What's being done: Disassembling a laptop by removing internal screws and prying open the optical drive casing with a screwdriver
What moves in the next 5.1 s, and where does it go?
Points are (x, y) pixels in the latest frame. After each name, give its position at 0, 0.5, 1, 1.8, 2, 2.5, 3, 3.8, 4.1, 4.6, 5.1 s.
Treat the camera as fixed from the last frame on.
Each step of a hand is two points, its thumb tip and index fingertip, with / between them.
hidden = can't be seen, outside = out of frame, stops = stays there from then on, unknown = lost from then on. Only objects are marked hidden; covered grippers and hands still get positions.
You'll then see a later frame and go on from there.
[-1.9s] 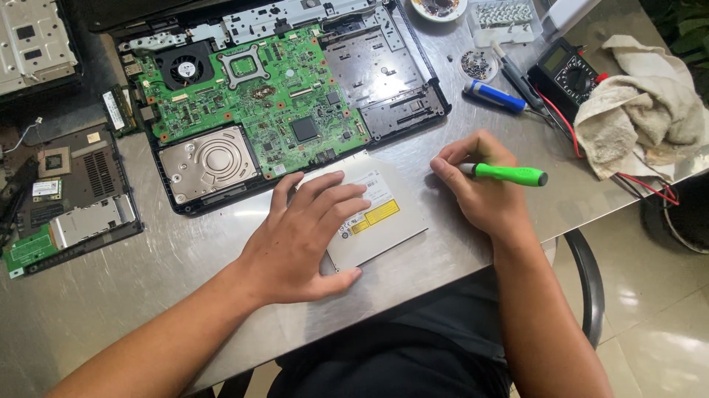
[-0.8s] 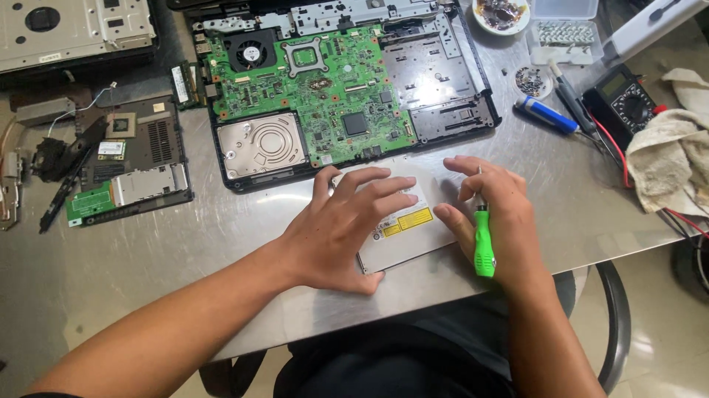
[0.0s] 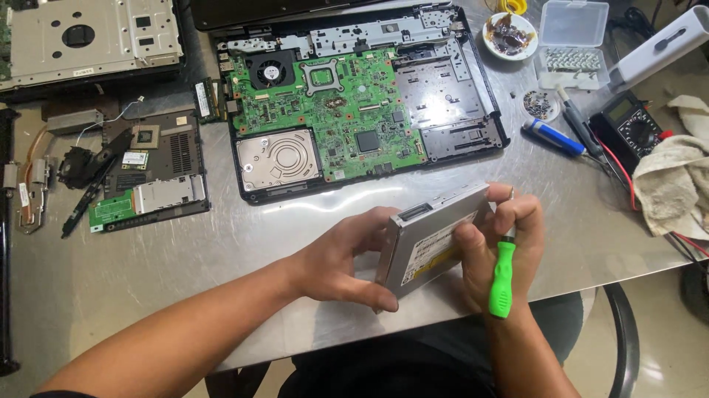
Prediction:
green-handled screwdriver: (504, 269) (468, 250) (469, 252) (476, 255) (474, 257) (476, 273) (458, 286) (464, 264) (469, 256) (507, 283) (467, 311)
optical drive body: (430, 241) (419, 269) (409, 255) (412, 262) (412, 262) (420, 238) (414, 236) (410, 258) (409, 255) (384, 209) (375, 198)
silver optical drive cover plate: (439, 243) (428, 265) (424, 249) (430, 252) (430, 253) (430, 227) (428, 227) (436, 258) (433, 253) (390, 201) (378, 191)
left hand: (391, 316)/(418, 225) (382, 334)/(411, 256) (405, 305)/(403, 241) (407, 310)/(408, 256) (410, 316)/(409, 258) (393, 315)/(387, 185) (398, 320)/(412, 219) (408, 298)/(408, 250) (407, 295)/(404, 235) (402, 286)/(368, 172) (404, 272)/(352, 157)
right hand: (463, 224)/(504, 230) (437, 255)/(455, 207) (446, 277)/(445, 219) (436, 279)/(446, 222) (435, 282)/(447, 222) (420, 309)/(463, 225) (408, 314)/(446, 240) (455, 308)/(421, 226) (456, 295)/(434, 227) (476, 243)/(460, 234) (413, 260)/(429, 265)

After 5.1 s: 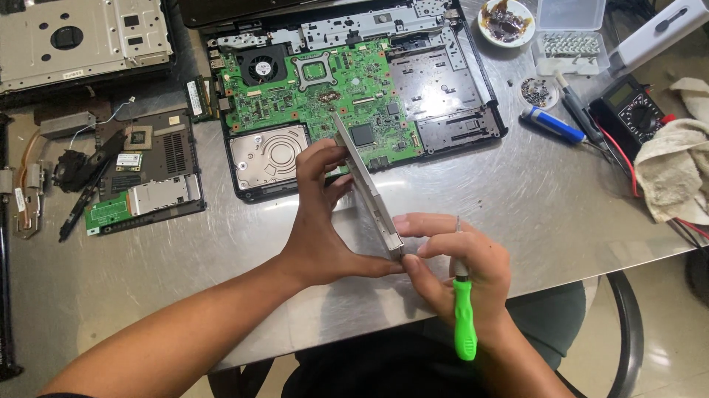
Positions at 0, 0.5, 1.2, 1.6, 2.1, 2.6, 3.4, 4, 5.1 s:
green-handled screwdriver: (463, 305) (450, 321) (441, 324) (457, 313) (546, 280) (589, 251) (607, 249) (544, 234) (503, 235)
optical drive body: (368, 193) (369, 195) (368, 201) (370, 207) (381, 226) (369, 213) (398, 235) (410, 269) (410, 269)
silver optical drive cover plate: (371, 187) (375, 189) (376, 196) (392, 181) (465, 160) (506, 154) (534, 152) (418, 183) (371, 186)
left hand: (399, 268)/(343, 153) (402, 261)/(345, 156) (406, 258)/(336, 165) (403, 268)/(341, 166) (371, 296)/(368, 165) (334, 191)/(378, 198) (389, 239)/(376, 180) (370, 199)/(379, 168) (372, 192)/(350, 145)
right hand: (407, 255)/(424, 259) (409, 262)/(443, 278) (421, 259)/(450, 290) (445, 241)/(471, 287) (526, 207)/(550, 239) (564, 195)/(585, 217) (581, 196)/(603, 220) (492, 185)/(519, 199) (474, 206)/(501, 216)

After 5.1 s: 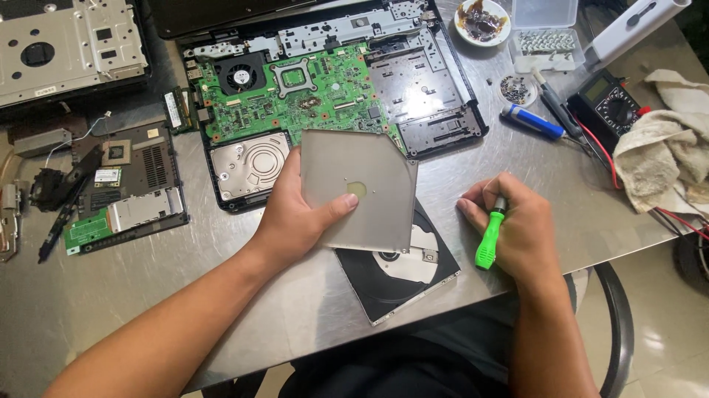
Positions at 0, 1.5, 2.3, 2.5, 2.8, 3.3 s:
green-handled screwdriver: (491, 232) hidden (557, 196) (561, 206) (573, 232) (514, 269)
silver optical drive cover plate: (357, 190) (343, 155) (425, 205) (436, 232) (438, 238) (289, 259)
left hand: (358, 197)/(334, 150) (325, 173)/(304, 134) (395, 235)/(362, 207) (389, 260)/(366, 232) (386, 271)/(363, 251) (265, 310)/(231, 302)
right hand: (461, 205)/(488, 214) (529, 228)/(539, 259) (484, 187)/(523, 180) (497, 196)/(526, 193) (510, 214)/(538, 209) (465, 250)/(505, 247)

